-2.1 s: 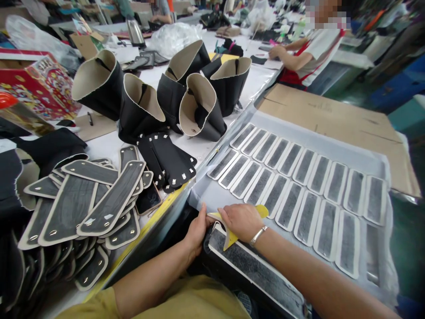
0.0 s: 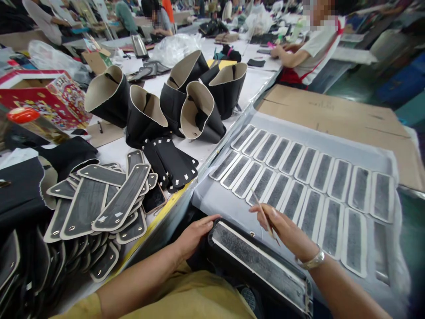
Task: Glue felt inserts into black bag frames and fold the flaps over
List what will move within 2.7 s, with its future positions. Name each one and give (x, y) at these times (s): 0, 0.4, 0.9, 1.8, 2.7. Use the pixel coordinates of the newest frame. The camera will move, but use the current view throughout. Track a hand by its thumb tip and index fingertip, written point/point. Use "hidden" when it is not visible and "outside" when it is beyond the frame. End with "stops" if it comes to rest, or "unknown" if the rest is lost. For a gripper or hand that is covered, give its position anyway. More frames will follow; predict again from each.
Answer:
yellow plastic scraper: (266, 218) (253, 203) (218, 200) (241, 198) (245, 217)
black bag body with felt insert: (256, 271) (239, 260) (248, 267) (237, 259) (264, 286)
left hand: (213, 224)/(220, 218) (216, 227)/(224, 220) (210, 226)/(218, 217) (219, 222)/(227, 218) (220, 240)/(226, 221)
right hand: (268, 209)/(250, 213) (238, 201)/(239, 186) (206, 199)/(209, 188) (245, 191)/(228, 198) (238, 211)/(227, 213)

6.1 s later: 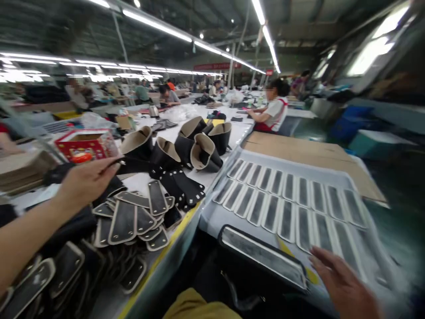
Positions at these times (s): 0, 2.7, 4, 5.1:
black studded base panel with grey backing: (110, 164) (263, 241) (267, 242) (271, 252)
left hand: (120, 172)/(125, 161) (227, 230)/(222, 234) (229, 230)/(224, 235) (266, 275)/(268, 259)
right hand: (313, 261)/(310, 249) (299, 265)/(296, 265) (295, 261)/(305, 275) (302, 265)/(310, 279)

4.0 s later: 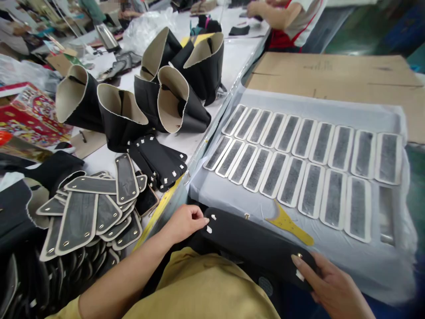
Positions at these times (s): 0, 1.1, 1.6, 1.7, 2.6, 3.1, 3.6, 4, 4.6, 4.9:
black studded base panel with grey backing: (256, 244) (255, 250) (252, 244) (253, 245) (257, 248) (262, 255) (262, 254) (261, 249) (257, 246) (255, 246)
left hand: (208, 220)/(201, 226) (252, 272)/(256, 255) (273, 274)/(275, 258) (282, 277)/(284, 261) (294, 284)/(308, 272) (305, 292)/(317, 278) (305, 296)/(318, 281) (309, 295)/(322, 280) (300, 286)/(295, 263) (291, 292)/(289, 247)
right hand: (293, 259)/(303, 272) (302, 265)/(310, 279) (315, 270)/(318, 286) (316, 269)/(318, 283) (318, 270)/(325, 283) (330, 291)/(328, 305) (333, 287)/(330, 298) (321, 275)/(324, 289) (317, 264)/(310, 251) (313, 262)/(301, 248)

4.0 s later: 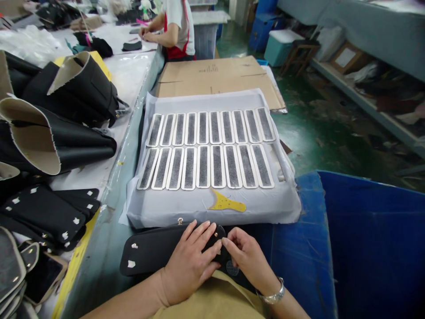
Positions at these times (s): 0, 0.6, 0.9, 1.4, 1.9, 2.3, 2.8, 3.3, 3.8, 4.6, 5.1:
black bag body with felt insert: hidden hidden hidden hidden (180, 279) (168, 283) (152, 283) hidden hidden hidden hidden
black studded base panel with grey backing: (174, 248) (173, 246) (172, 247) (178, 248) (178, 252) (168, 253) (154, 254) (156, 249) (162, 246) (150, 251) (150, 248)
left hand: (217, 262)/(223, 242) (209, 259)/(203, 242) (207, 269)/(198, 230) (177, 271)/(181, 230) (160, 276)/(169, 233) (155, 277)/(162, 234) (140, 281)/(144, 235) (141, 274)/(144, 234) (130, 278)/(122, 227) (119, 274)/(118, 237) (110, 261)/(118, 239)
right hand: (223, 238)/(230, 247) (221, 230)/(220, 221) (217, 231)/(209, 224) (204, 259)/(199, 227) (202, 268)/(194, 230) (185, 272)/(180, 234) (168, 272)/(164, 233) (170, 267)/(168, 229) (159, 268)/(160, 227) (139, 255)/(147, 229) (133, 250)/(148, 238)

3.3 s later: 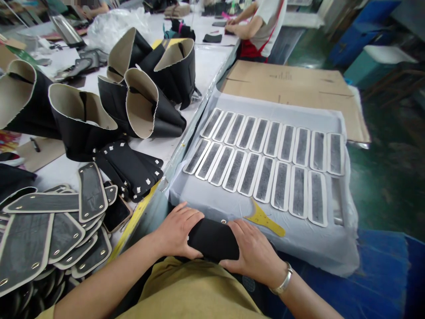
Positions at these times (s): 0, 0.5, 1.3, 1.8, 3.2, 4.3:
black studded base panel with grey backing: (214, 239) (220, 239) (211, 240) (213, 237) (224, 244) (226, 249)
left hand: (198, 256)/(205, 220) (188, 254)/(186, 205) (184, 246)/(181, 213) (177, 232)/(181, 214) (213, 260)/(216, 237) (185, 225)/(188, 216)
right hand: (224, 263)/(226, 226) (213, 258)/(218, 221) (198, 237)/(204, 217) (195, 231)/(205, 225) (230, 271)/(235, 242) (281, 257)/(271, 247)

